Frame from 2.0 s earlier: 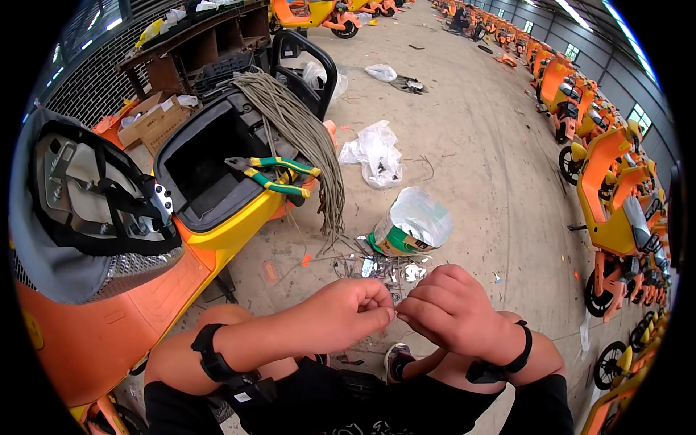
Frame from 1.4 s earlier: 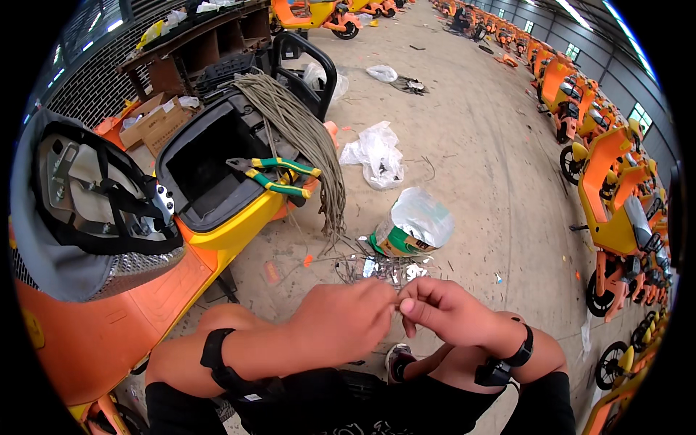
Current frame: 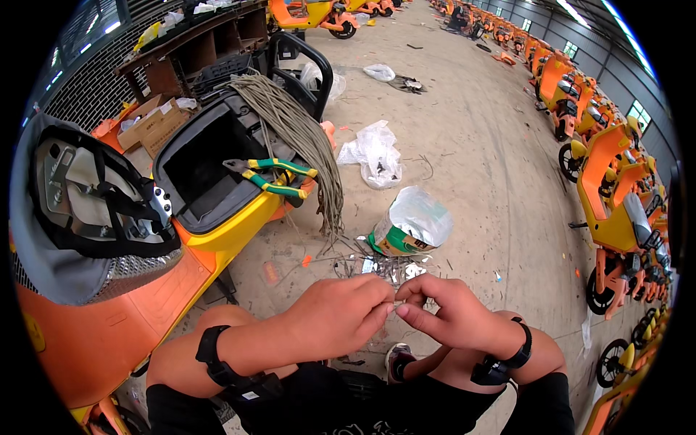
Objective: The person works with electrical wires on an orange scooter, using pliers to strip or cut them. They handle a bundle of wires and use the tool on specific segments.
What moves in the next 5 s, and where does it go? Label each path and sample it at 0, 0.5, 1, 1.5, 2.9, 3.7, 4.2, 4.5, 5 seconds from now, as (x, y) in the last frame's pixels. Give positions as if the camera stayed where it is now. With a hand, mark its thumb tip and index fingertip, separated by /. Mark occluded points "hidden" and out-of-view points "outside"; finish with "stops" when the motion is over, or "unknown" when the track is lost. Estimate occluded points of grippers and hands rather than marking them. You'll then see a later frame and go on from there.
left hand: (386, 311)/(387, 299) (386, 313)/(383, 313) (382, 322)/(389, 305) (386, 311)/(388, 300) (389, 313)/(388, 303) (386, 322)/(382, 311) (387, 301)/(390, 290) (388, 300)/(388, 299) (382, 317)/(391, 307)
right hand: (401, 312)/(401, 305) (404, 317)/(404, 304) (403, 307)/(406, 321) (401, 314)/(402, 298) (402, 309)/(403, 303) (409, 308)/(403, 322) (403, 303)/(404, 298) (410, 305)/(410, 296) (409, 298)/(414, 314)

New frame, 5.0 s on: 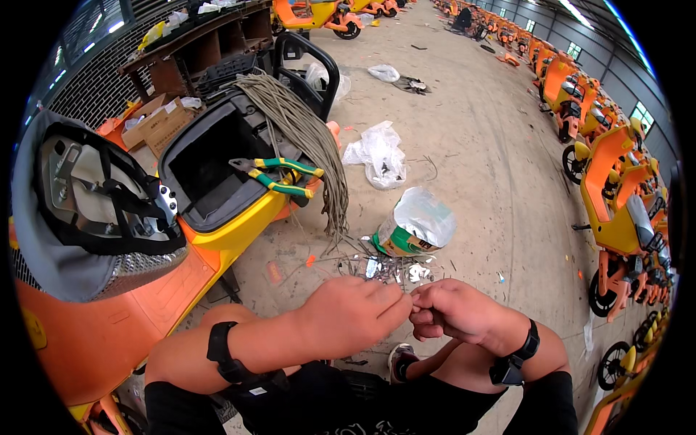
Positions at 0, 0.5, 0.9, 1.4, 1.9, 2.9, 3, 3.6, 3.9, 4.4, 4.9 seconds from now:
short thin wire piece: (412, 300) (398, 301) (404, 301) (397, 296) (400, 300) (400, 302) (400, 303) (402, 297) (400, 302) (405, 294) (400, 288)
left hand: (386, 316)/(396, 306) (393, 307)/(388, 304) (391, 314)/(393, 304) (390, 302)/(387, 298) (394, 306)/(390, 303) (397, 304)/(393, 307) (396, 305)/(392, 307) (392, 306)/(388, 301) (396, 301)/(390, 306) (391, 305)/(393, 296) (390, 295)/(385, 296)
right hand: (413, 297)/(418, 313) (407, 311)/(405, 294) (408, 309)/(412, 314) (400, 309)/(404, 287) (408, 311)/(410, 301) (411, 309)/(413, 301) (410, 310)/(413, 302) (404, 311)/(406, 295) (408, 310)/(408, 296) (406, 300)/(411, 310) (419, 295)/(417, 286)

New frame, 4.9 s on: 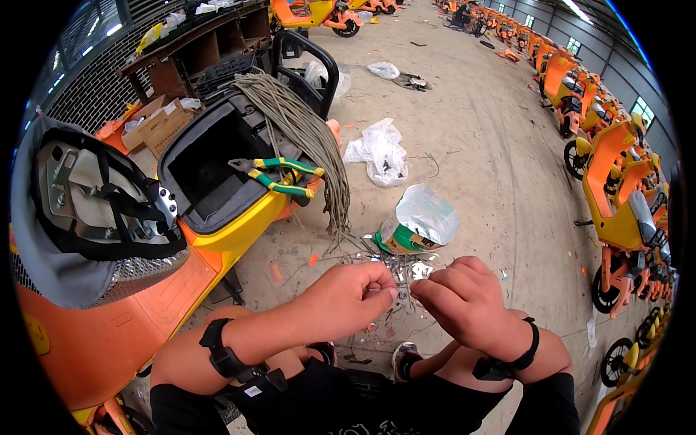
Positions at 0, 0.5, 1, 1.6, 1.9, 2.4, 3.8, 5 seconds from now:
short thin wire piece: (403, 288) (409, 295) (404, 297) (399, 308) (413, 309) (396, 305) (443, 277) (435, 279)
left hand: (394, 296)/(388, 297) (391, 308)/(392, 294) (394, 303)/(392, 293) (394, 311)/(392, 315) (392, 321)/(397, 312) (392, 305)/(387, 308) outside outside
right hand: (422, 296)/(421, 287) (414, 299)/(413, 310) (409, 312)/(408, 293) (416, 313)/(411, 305) (414, 310)/(410, 320) (407, 314)/(404, 298) (450, 261)/(451, 276) (441, 268)/(440, 279)

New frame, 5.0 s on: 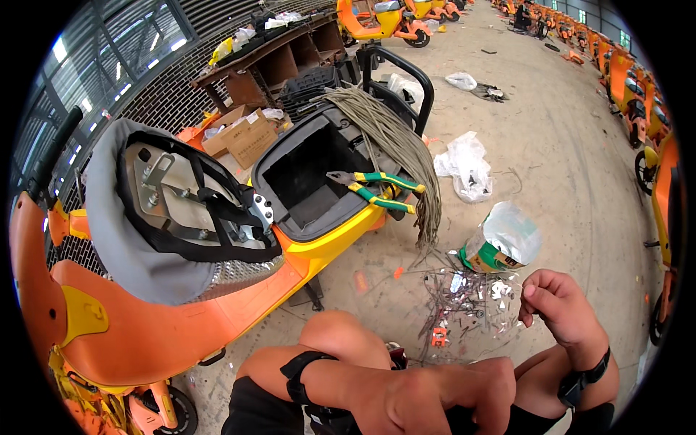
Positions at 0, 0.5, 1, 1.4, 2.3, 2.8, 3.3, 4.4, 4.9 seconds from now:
short thin wire piece: (520, 299) (512, 306) (492, 318) (498, 317) (499, 319) (490, 321) (490, 327) (507, 314) (492, 329)
left hand: outside (479, 424)/(514, 409) (505, 328)/(497, 312) (494, 320)/(481, 329) (485, 328)/(492, 318) (487, 322)/(483, 331) (489, 327)/(486, 338) (487, 323)/(489, 314) (487, 330)/(488, 340)
right hand: (526, 289)/(525, 299) (516, 302)/(515, 306) (499, 328)/(501, 314) (505, 323)/(505, 311) (503, 320)/(495, 327) (512, 328)/(502, 312) (508, 333)/(502, 321) (499, 327)/(500, 309) (509, 336)/(501, 321)

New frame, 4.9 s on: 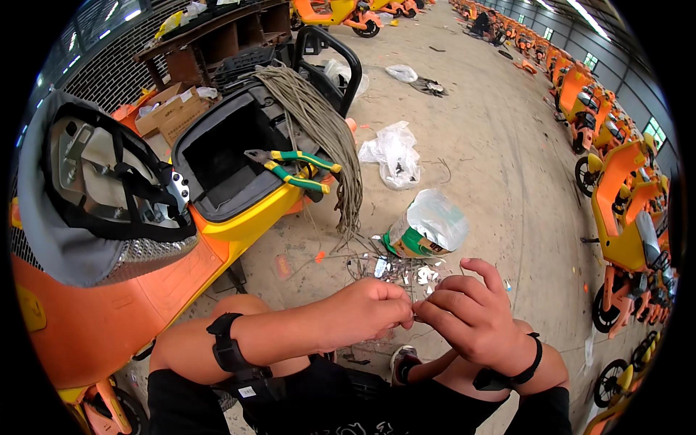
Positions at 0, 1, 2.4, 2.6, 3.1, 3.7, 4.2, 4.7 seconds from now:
short thin wire piece: (414, 313) (416, 293) (418, 312) (418, 319) (412, 305) (424, 315) (415, 300) (418, 305)
left hand: (409, 313)/(411, 324) (408, 296)/(403, 303) (413, 315)/(408, 318) (413, 325)/(409, 319) (404, 307)/(399, 306) (412, 322)/(413, 311) (407, 306)/(404, 300) (412, 309)/(408, 314)
right hand: (434, 320)/(423, 305) (441, 300)/(432, 287) (433, 316)/(429, 304) (426, 323)/(425, 319) (420, 325)/(419, 299) (425, 318)/(418, 327) (420, 313)/(419, 300) (439, 312)/(430, 296)

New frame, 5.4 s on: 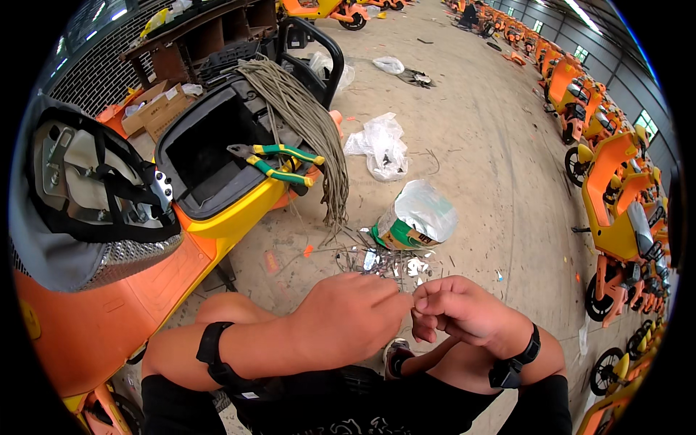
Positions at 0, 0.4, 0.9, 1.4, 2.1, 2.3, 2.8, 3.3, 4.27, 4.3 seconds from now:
short thin wire piece: (414, 306) (402, 292) (405, 304) (400, 296) (418, 318) (420, 314) (406, 308) (404, 302) stops
left hand: (396, 317)/(399, 308) (395, 296)/(394, 298) (396, 315)/(396, 309) (393, 307)/(390, 302) (395, 330)/(400, 323) (396, 322)/(401, 315) (401, 314)/(398, 317) (392, 311)/(390, 305) (407, 312)/(402, 298) (407, 310)/(403, 295)
right hand: (419, 305)/(415, 316) (415, 307)/(417, 282) (417, 311)/(411, 304) (413, 311)/(408, 296) (417, 316)/(409, 323) (417, 314)/(410, 317) (418, 314)/(416, 304) stops

